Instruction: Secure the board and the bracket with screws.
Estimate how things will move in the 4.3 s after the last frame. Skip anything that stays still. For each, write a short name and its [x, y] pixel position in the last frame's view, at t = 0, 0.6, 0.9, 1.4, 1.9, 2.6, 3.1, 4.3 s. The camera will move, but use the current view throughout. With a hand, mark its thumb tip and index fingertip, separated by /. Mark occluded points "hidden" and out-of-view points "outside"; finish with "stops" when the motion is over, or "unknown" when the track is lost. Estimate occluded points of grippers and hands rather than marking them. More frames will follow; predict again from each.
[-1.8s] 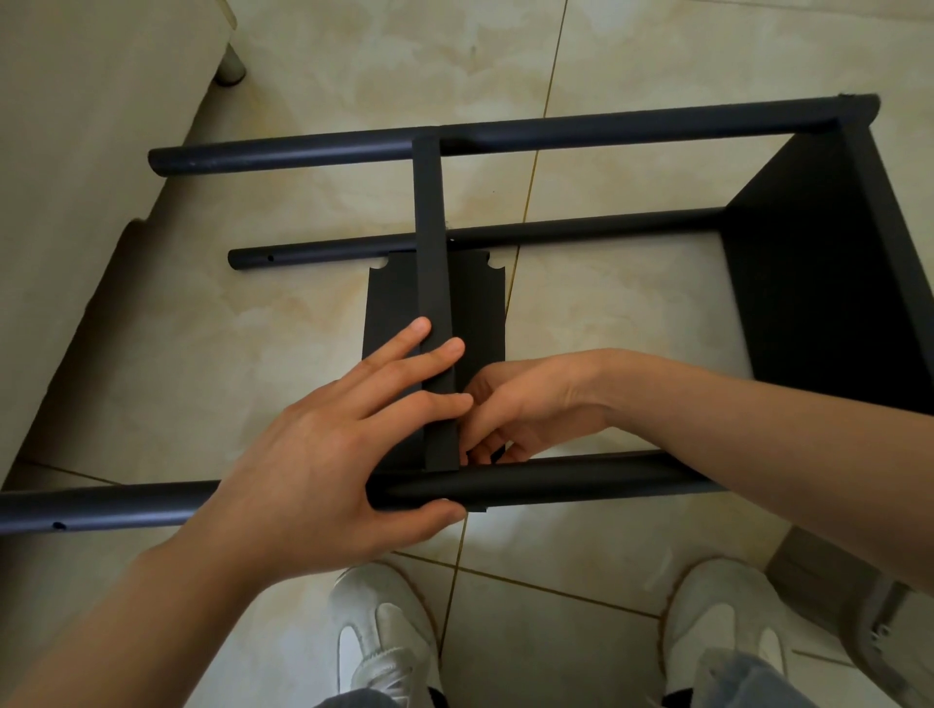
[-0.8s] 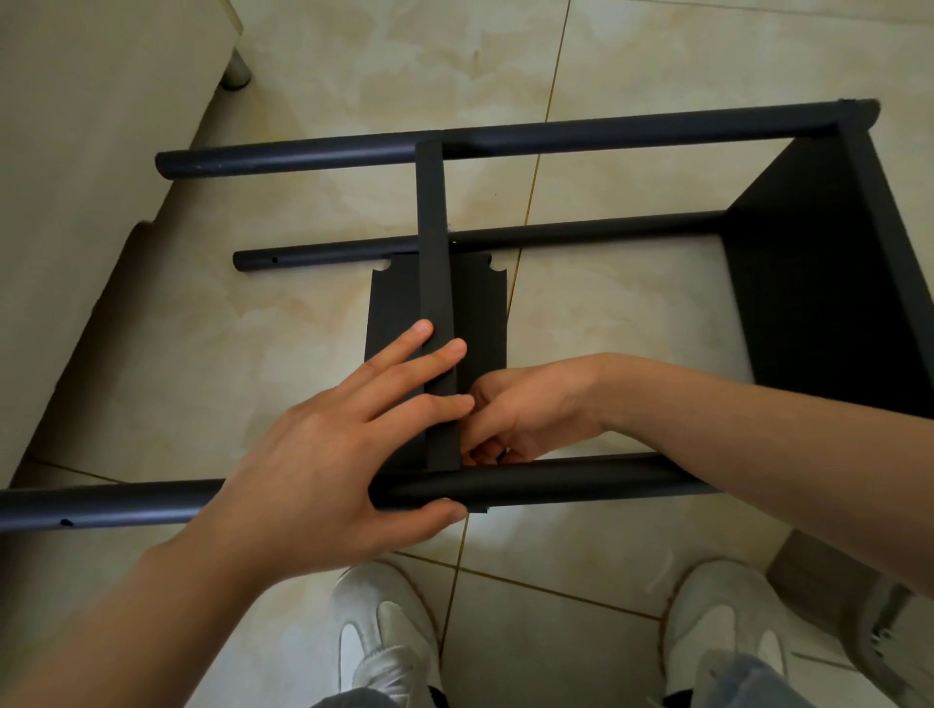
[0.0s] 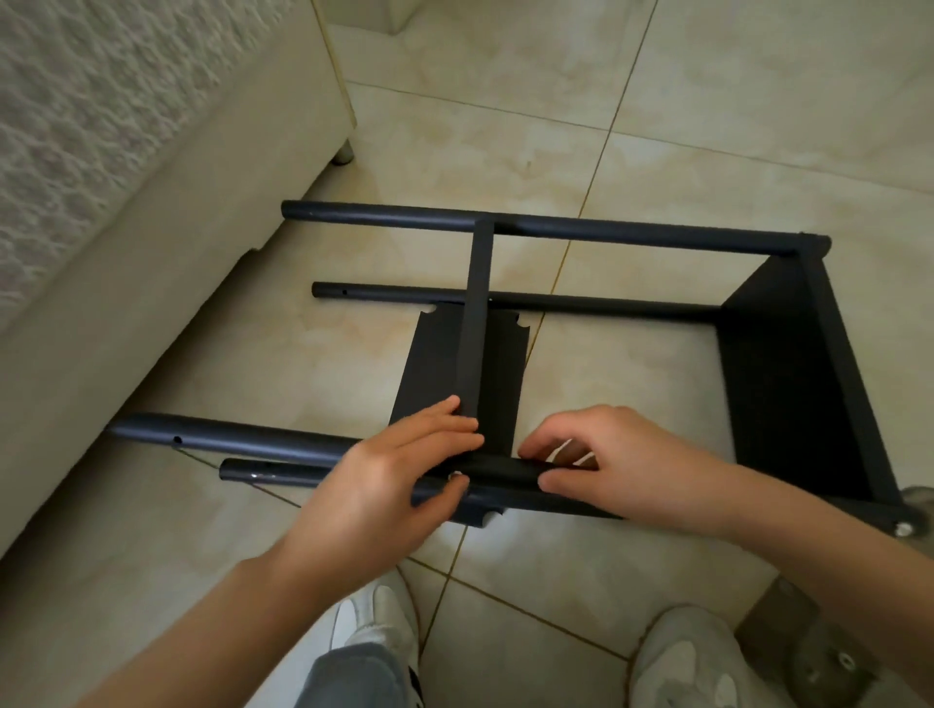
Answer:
black metal shelf rack: [473, 343] [473, 351] [477, 339] [501, 259] [553, 164] hidden outside outside
left hand: [465, 484]/[481, 431] [372, 449]/[383, 447] [373, 437]/[364, 412] [388, 267]/[365, 226] [442, 77]/[415, 1] unknown
right hand: [530, 477]/[508, 457] [561, 478]/[530, 454] [561, 468]/[541, 450] [633, 373]/[624, 359] [688, 337]/[675, 296] [922, 291]/[879, 295] outside outside

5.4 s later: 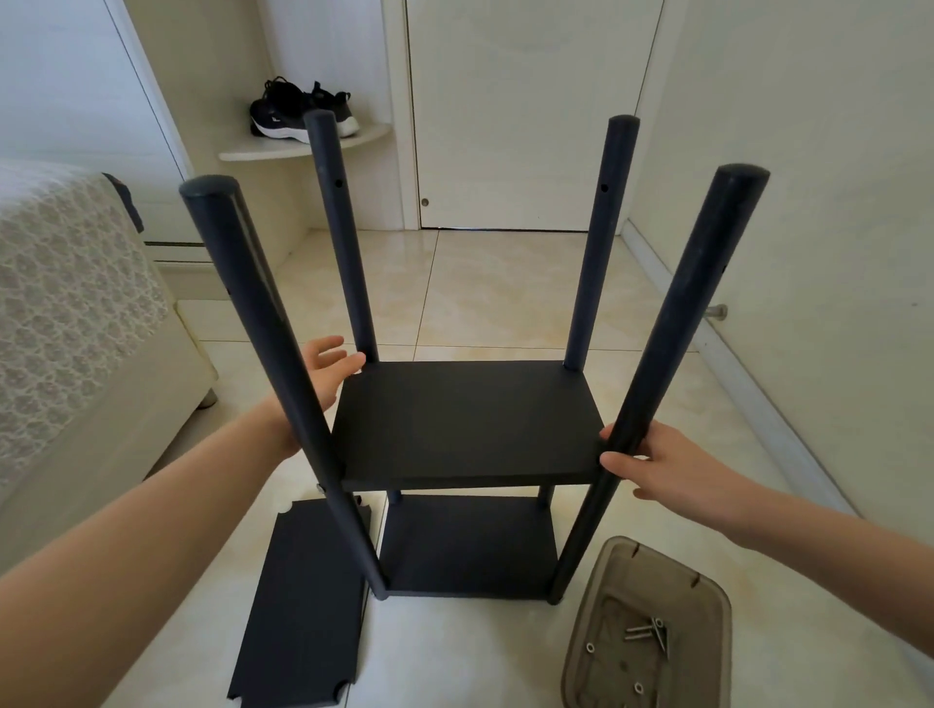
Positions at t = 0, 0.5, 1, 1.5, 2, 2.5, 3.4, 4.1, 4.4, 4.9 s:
left hand: [361, 356]/[345, 342] [373, 326]/[369, 333] [371, 357]/[357, 348] [315, 432]/[342, 397] [476, 535]/[469, 492] [589, 501]/[599, 416] [614, 490]/[588, 411] [620, 478]/[590, 418] [616, 474]/[588, 413] [620, 477]/[585, 422]
right hand: [594, 447]/[596, 432] [595, 449]/[597, 443] [595, 448]/[594, 436] [597, 451]/[598, 434] [629, 439]/[619, 419] [646, 441]/[633, 416] [632, 432]/[623, 409] [634, 432]/[629, 407] [660, 464]/[651, 444] [653, 628]/[656, 625]

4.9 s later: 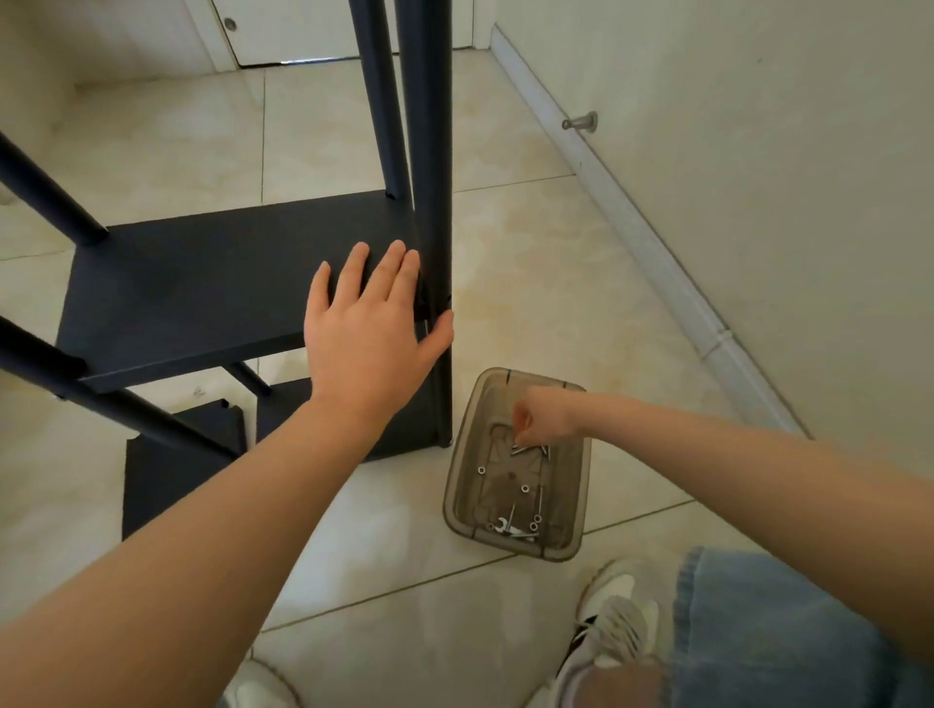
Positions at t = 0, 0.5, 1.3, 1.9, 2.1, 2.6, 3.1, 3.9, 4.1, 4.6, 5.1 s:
black metal shelf rack: [241, 285] [251, 287] [260, 280] [263, 282] [263, 282] [249, 288] [240, 287] [247, 284] [245, 284] [251, 287] [254, 289]
silver screw: hidden hidden hidden [499, 454] [497, 444] [491, 415] [483, 371] [471, 316] [470, 314] stops
left hand: [446, 301]/[407, 250] [445, 299]/[404, 251] [443, 298]/[405, 262] [442, 297]/[404, 258] [442, 297]/[402, 259] [442, 298]/[402, 256] [440, 299]/[401, 259] [446, 306]/[405, 262] [446, 305]/[405, 262] [445, 311]/[407, 264] [430, 324]/[416, 280]
right hand: [518, 439]/[525, 436] [519, 461]/[517, 451] [529, 467]/[519, 453] [514, 450]/[510, 449] [509, 451]/[505, 452] [514, 441]/[512, 441] [493, 380]/[488, 379] [481, 324]/[473, 322] [482, 321]/[472, 320] [477, 324]/[467, 320] [468, 315]/[461, 319]

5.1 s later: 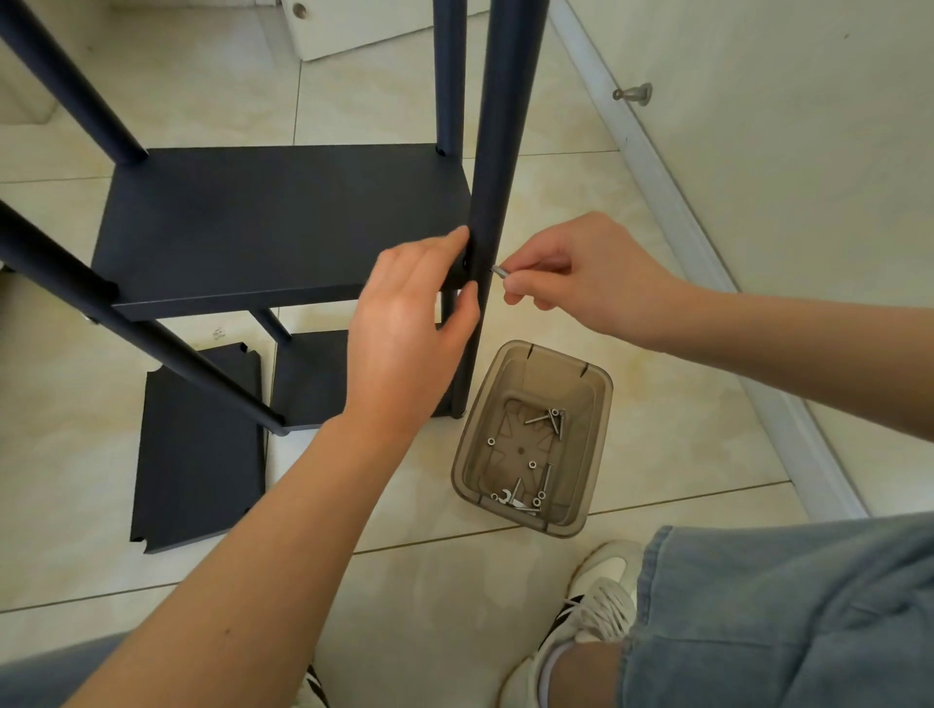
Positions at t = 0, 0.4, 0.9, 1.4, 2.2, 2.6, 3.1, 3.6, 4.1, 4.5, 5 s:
black metal shelf rack: [289, 223] [285, 219] [276, 215] [273, 208] [275, 205] [278, 207] [276, 209] [271, 214] [273, 216] [267, 215] [265, 215]
silver screw: [501, 272] [492, 264] [488, 259] [486, 263] [487, 267] [487, 269] [487, 270] [479, 275] [473, 272] hidden hidden
left hand: [465, 281]/[455, 233] [443, 293]/[443, 300] [453, 274]/[445, 260] [449, 262]/[444, 252] [447, 261]/[447, 252] [449, 267]/[448, 257] [444, 264]/[443, 259] [437, 272]/[440, 266] [410, 283]/[412, 315] [481, 264]/[446, 233] [471, 262]/[446, 233]
right hand: [504, 276]/[496, 280] [494, 264]/[493, 266] [483, 260]/[482, 236] [481, 265]/[482, 245] [475, 257]/[489, 258] [485, 261]/[482, 229] [479, 256]/[468, 220] [473, 258]/[464, 215] [471, 265]/[447, 223] [466, 265]/[467, 221] [452, 232]/[443, 238]

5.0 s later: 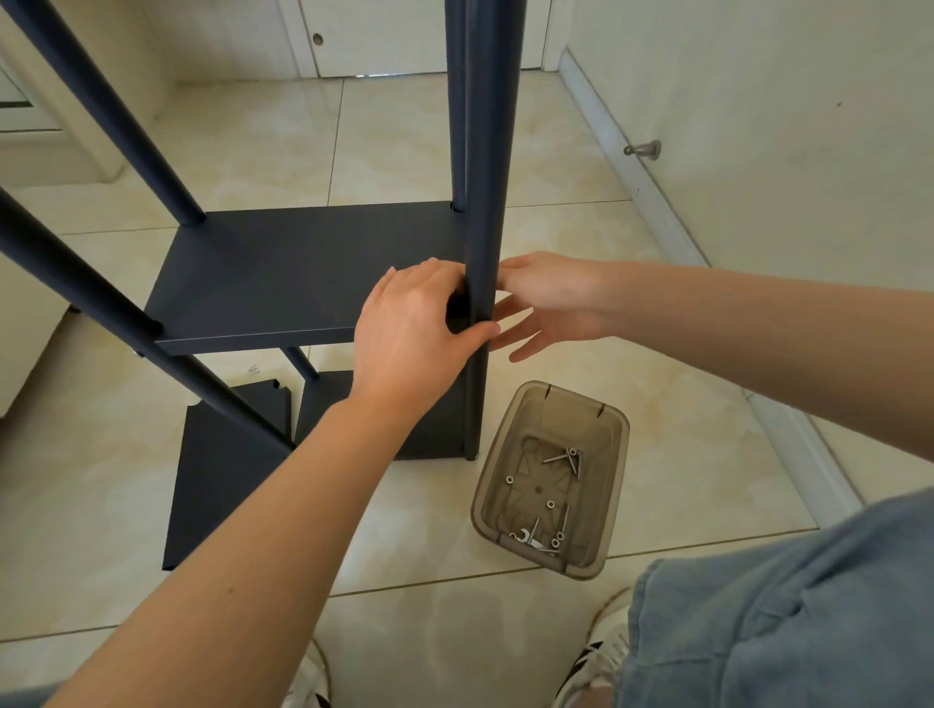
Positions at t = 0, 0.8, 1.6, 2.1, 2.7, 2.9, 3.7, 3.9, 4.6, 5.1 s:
black metal shelf rack: [314, 273] [312, 274] [321, 274] [328, 275] [321, 272] [321, 271] [276, 242] [234, 231] [113, 255] [132, 327]
small silver nut: hidden hidden hidden hidden hidden hidden [474, 301] [445, 267] [351, 194] [312, 230]
left hand: [492, 313]/[471, 287] [490, 312]/[451, 267] [487, 313]/[449, 278] [491, 313]/[451, 281] [491, 312]/[450, 286] [492, 315]/[453, 282] [456, 247]/[424, 222] [407, 206]/[386, 204] [214, 153]/[201, 170] [158, 273]/[155, 240]
right hand: [476, 286]/[467, 290] [533, 347]/[528, 361] [506, 483]/[513, 472] [516, 476]/[513, 469] [527, 442]/[525, 435] [524, 407]/[521, 407] [484, 294]/[464, 302] [452, 260]/[438, 269] [354, 177]/[346, 195] [315, 213]/[306, 230]

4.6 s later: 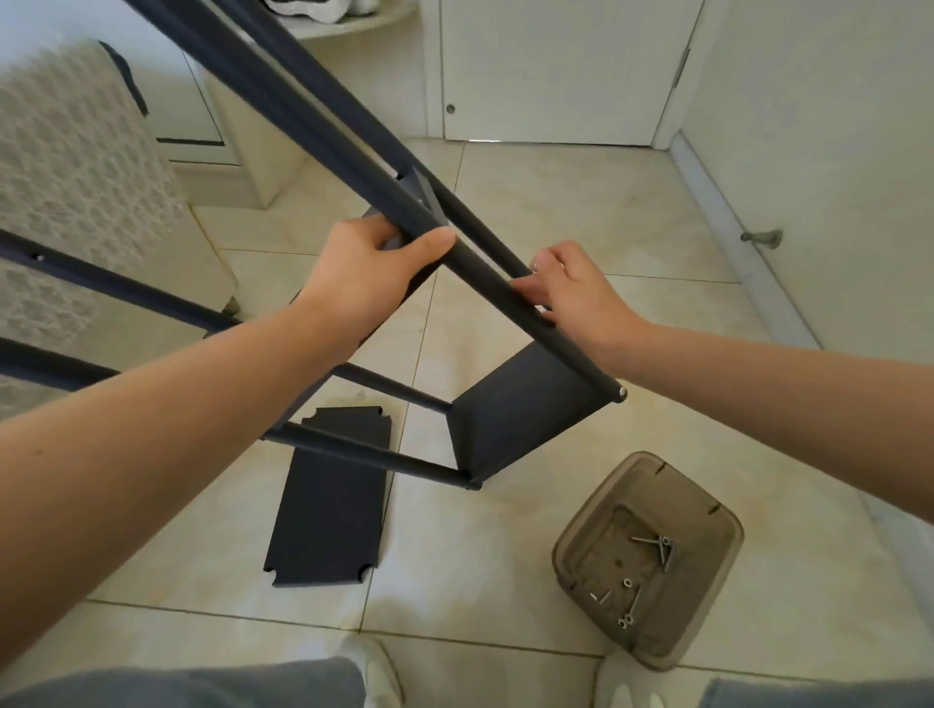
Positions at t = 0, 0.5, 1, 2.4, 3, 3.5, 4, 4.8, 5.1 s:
black metal shelf rack: [343, 299] [335, 358] [320, 410] [309, 409] [311, 397] [309, 412] [315, 422] [324, 457] [324, 456]
silver screw: hidden hidden [325, 412] [311, 442] hidden hidden hidden hidden hidden
small silver nut: [534, 269] [493, 295] [429, 336] hidden hidden hidden hidden hidden hidden
left hand: [448, 230]/[435, 242] [378, 320]/[369, 289] [320, 415]/[309, 374] [313, 443]/[309, 371] [320, 430]/[338, 387] [329, 452]/[336, 412] [339, 486]/[347, 432] [350, 543]/[353, 482] [349, 541]/[353, 478]
right hand: [539, 255]/[530, 269] [499, 281]/[488, 295] [428, 322]/[422, 332] [368, 347]/[370, 352] [324, 306]/[331, 308] [337, 325]/[338, 324] [363, 445]/[358, 451] [348, 516]/[345, 518] [346, 517]/[345, 520]

